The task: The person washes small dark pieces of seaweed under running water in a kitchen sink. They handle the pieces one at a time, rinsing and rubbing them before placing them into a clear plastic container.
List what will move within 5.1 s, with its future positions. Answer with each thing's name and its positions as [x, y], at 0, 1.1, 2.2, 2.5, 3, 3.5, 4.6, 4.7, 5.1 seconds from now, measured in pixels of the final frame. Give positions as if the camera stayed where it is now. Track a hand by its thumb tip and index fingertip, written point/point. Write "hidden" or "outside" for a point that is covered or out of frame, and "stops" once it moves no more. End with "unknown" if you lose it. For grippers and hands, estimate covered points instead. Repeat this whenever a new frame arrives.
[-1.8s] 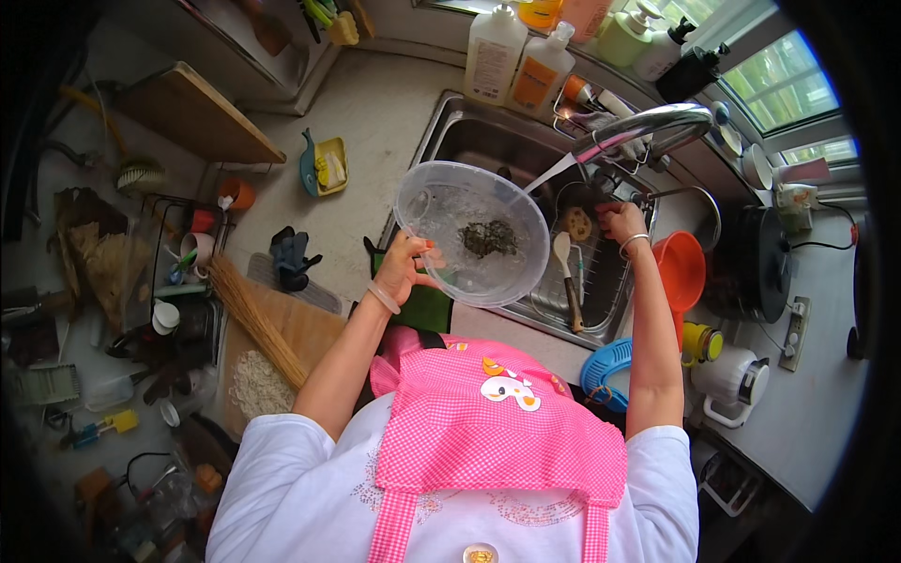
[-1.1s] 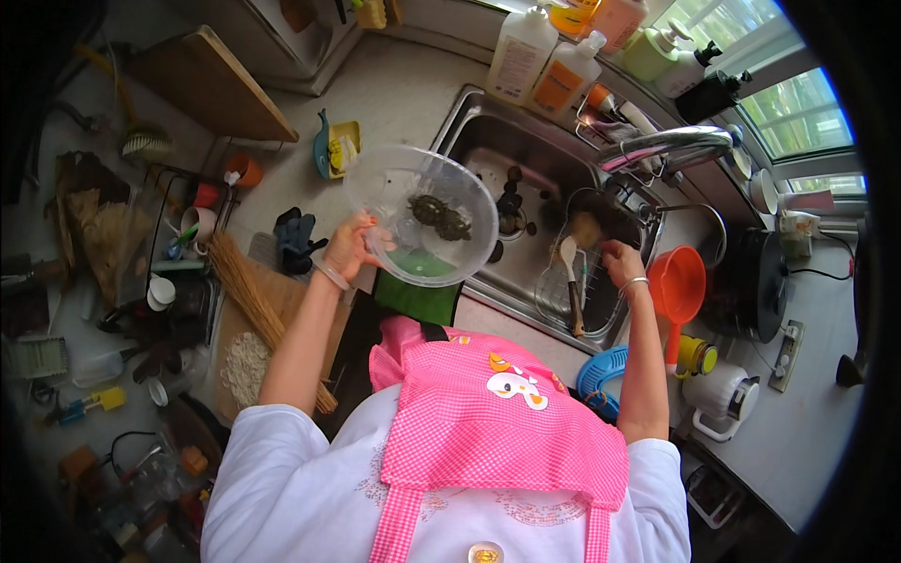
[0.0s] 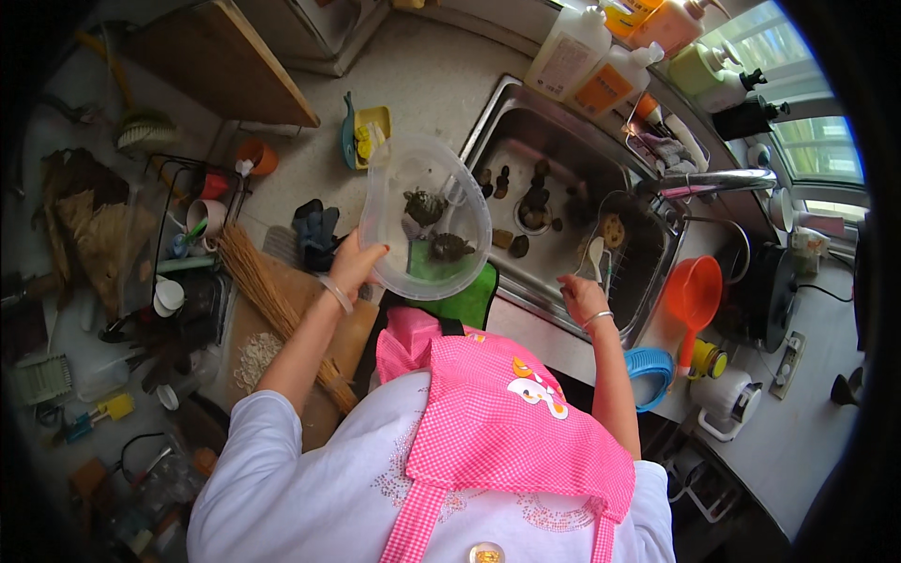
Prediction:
clear plastic container: [425, 217] [558, 189] [539, 192] [513, 194] [399, 220] stops
left hand: [382, 247]/[382, 226] [526, 236]/[523, 193] [505, 240]/[505, 200] [477, 245]/[470, 200] [363, 265]/[358, 223] [411, 238]/[402, 199] [507, 252]/[516, 245] [503, 254]/[509, 248] [501, 265]/[505, 258]
right hand: [564, 291]/[560, 281] [648, 243]/[662, 224] [645, 232]/[643, 223] [662, 228]/[658, 221] [607, 275]/[607, 267] [600, 283]/[604, 281] [599, 319]/[611, 304] [603, 304]/[616, 285] [532, 209]/[544, 188]

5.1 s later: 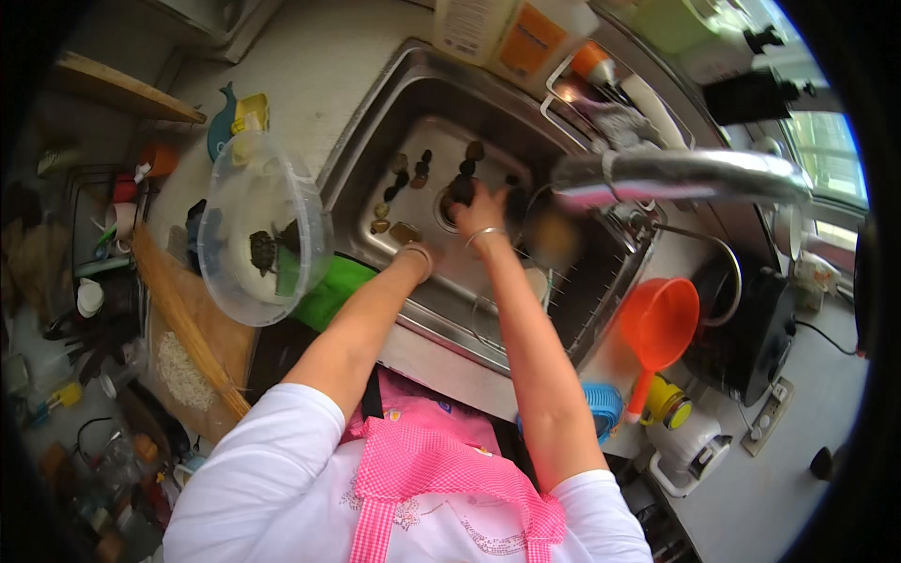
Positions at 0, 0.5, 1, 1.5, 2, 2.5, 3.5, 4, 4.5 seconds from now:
small dark green turtle-like piece: hidden [441, 252] [424, 239] [486, 266] [482, 210] [504, 189] [513, 190] [504, 185] [505, 182]
steel wool scrubber: hidden [517, 201] [465, 240] [507, 266] hidden hidden hidden hidden hidden
left hand: [423, 266]/[432, 258] [443, 257]/[445, 239] [420, 206]/[448, 215] [487, 221]/[510, 234] [463, 165]/[495, 177] [493, 146]/[512, 160] [501, 148]/[521, 159] [495, 144]/[514, 154] [494, 146]/[514, 156]
right hand: [452, 203]/[474, 177] [486, 224]/[494, 216] [512, 277]/[506, 249] [486, 280]/[515, 245] [627, 239]/[636, 222] [627, 232]/[626, 225] [618, 222]/[618, 219] stops

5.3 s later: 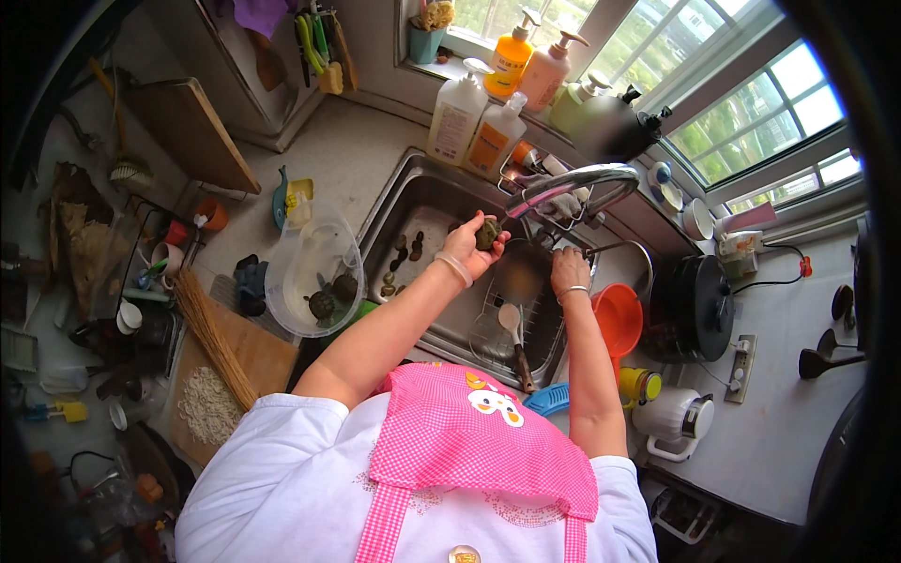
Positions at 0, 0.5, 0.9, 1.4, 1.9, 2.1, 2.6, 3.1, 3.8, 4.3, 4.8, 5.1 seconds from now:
small dark green turtle-like piece: [487, 234] [480, 245] [472, 246] [477, 247] [474, 243] [482, 247] [469, 242] [464, 243] [467, 239] [484, 246] [473, 241] [477, 243]
steel wool scrubber: hidden [494, 236] [481, 233] [492, 230] [489, 230] [495, 227] [478, 234] [476, 239] [481, 235] [500, 228] [485, 229] [495, 227]
left hand: [478, 213]/[492, 219] [475, 219]/[482, 221] [465, 221]/[470, 224] [472, 229]/[475, 230] [464, 219]/[470, 221] [477, 227]/[479, 229] [459, 220]/[473, 226] [453, 224]/[468, 222] [468, 219]/[474, 222] [480, 220]/[491, 226] [468, 213]/[478, 215] [471, 219]/[481, 221]
right hand: [560, 261]/[559, 259] [495, 250]/[503, 227] [489, 235]/[491, 230] [494, 229]/[498, 229] [490, 229]/[495, 229] [499, 224]/[503, 225] [477, 242]/[480, 236] [472, 246]/[478, 240] [477, 247]/[483, 242] [499, 225]/[505, 224] [488, 234]/[494, 227] [497, 228]/[504, 226]

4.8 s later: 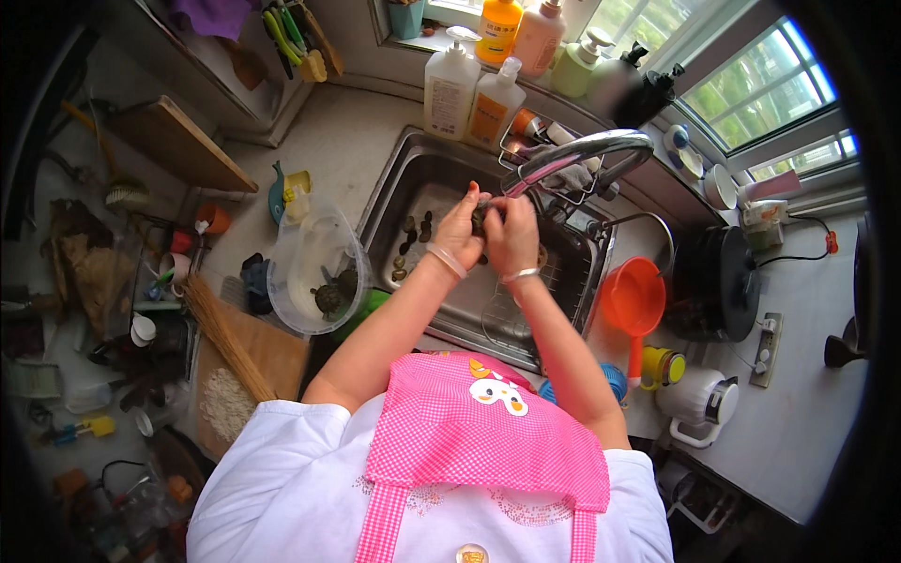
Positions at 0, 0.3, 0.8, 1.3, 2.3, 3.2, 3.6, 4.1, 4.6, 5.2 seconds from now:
small dark green turtle-like piece: [479, 221] [483, 223] [474, 214] [470, 223] [474, 218] [493, 213] [484, 205] [314, 237] [318, 254] [316, 262]
steel wool scrubber: [490, 208] [500, 206] [493, 222] [476, 223] [494, 211] [502, 221] [509, 222] [510, 257] [502, 272] [502, 269]
left hand: [471, 192]/[482, 193] [475, 198]/[486, 199] [465, 192]/[480, 194] [469, 191]/[480, 206] [464, 195]/[477, 195] [495, 185]/[504, 185] [499, 205]/[496, 197] [321, 238]/[305, 232] [321, 254]/[314, 247] [408, 220]/[414, 221]
right hand: [493, 214]/[499, 206] [502, 206]/[510, 204] [488, 223]/[495, 219] [474, 236]/[478, 226] [494, 216]/[499, 213] [500, 219]/[506, 216] [510, 221]/[514, 218] [508, 253]/[511, 252] stops

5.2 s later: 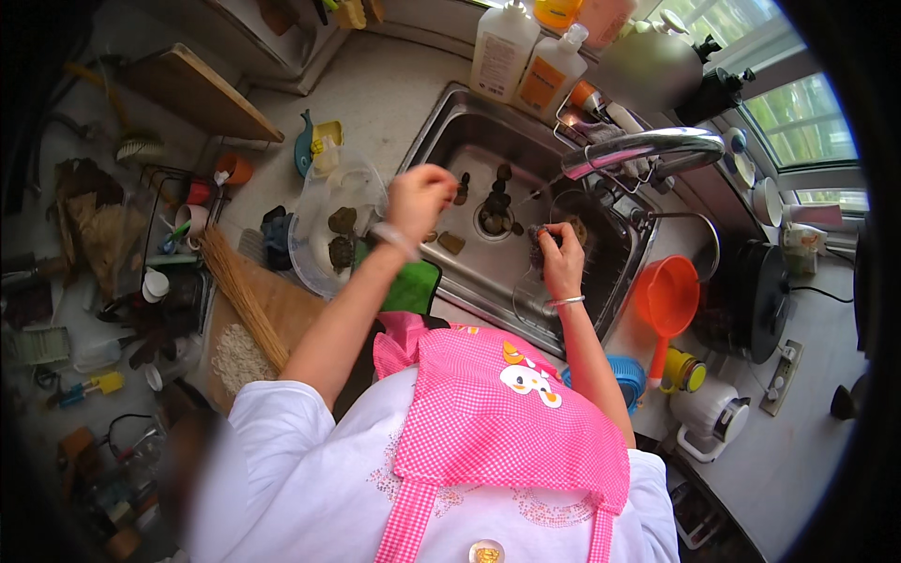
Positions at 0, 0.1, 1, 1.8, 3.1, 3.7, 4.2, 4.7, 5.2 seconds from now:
steel wool scrubber: [541, 246] [542, 242] [543, 286] [548, 247] [548, 307] [510, 214] [527, 187] [544, 181] [525, 197]
small olive-brown rounded piece: hidden hidden hidden [482, 228] hidden [500, 211] [511, 198] [526, 200] [510, 186]
left hand: [446, 184]/[452, 185] [512, 188]/[518, 192] [496, 222]/[505, 211] [474, 220]/[479, 218] [482, 232]/[483, 215] [506, 190]/[511, 196] [506, 171]/[514, 175] [517, 177]/[533, 184] [498, 159]/[523, 173]
right hand: [545, 233]/[547, 232] [548, 227]/[550, 226] [550, 275]/[552, 276] [557, 232]/[556, 232] [554, 297]/[554, 295] [508, 216]/[513, 213] [528, 186]/[533, 184] [546, 177]/[551, 172] [525, 199]/[530, 193]

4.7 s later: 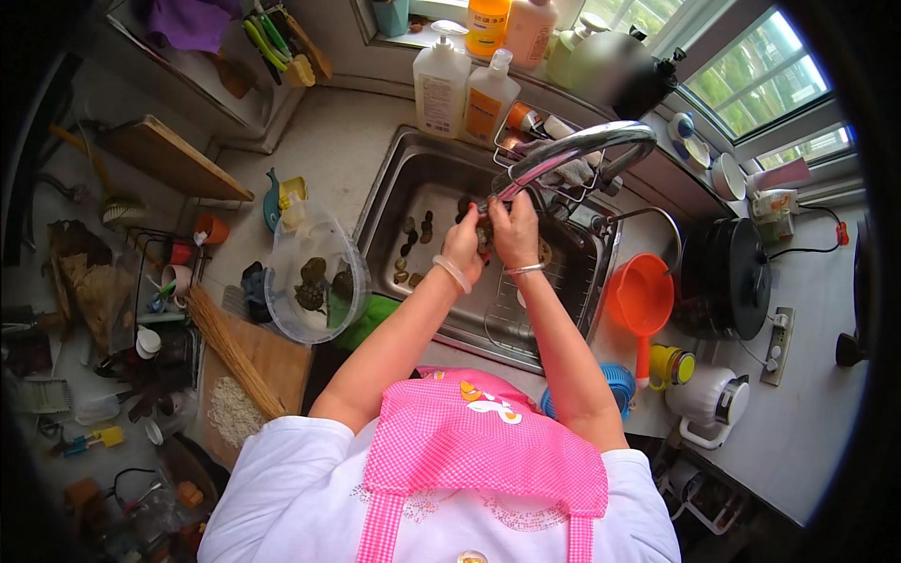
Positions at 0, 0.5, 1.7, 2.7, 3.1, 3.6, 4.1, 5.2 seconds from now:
steel wool scrubber: [493, 207] [476, 225] [480, 220] [479, 214] [509, 211] [485, 220] [489, 217] [502, 208]
small olive-brown rounded piece: [481, 228] [464, 217] [471, 221] [469, 216] [475, 215] [471, 209] [466, 209] [484, 228]
left hand: [469, 208]/[486, 212] [448, 194]/[474, 203] [465, 195]/[482, 216] [463, 196]/[474, 195] [464, 190]/[474, 192] [469, 200]/[472, 198] [475, 208]/[470, 197] [484, 210]/[499, 206]
right hand: [494, 203]/[499, 198] [475, 228]/[480, 221] [480, 222]/[485, 215] [482, 213]/[485, 206] [508, 205]/[513, 203] [479, 224]/[484, 216] [488, 218]/[493, 212] [500, 206]/[507, 202]

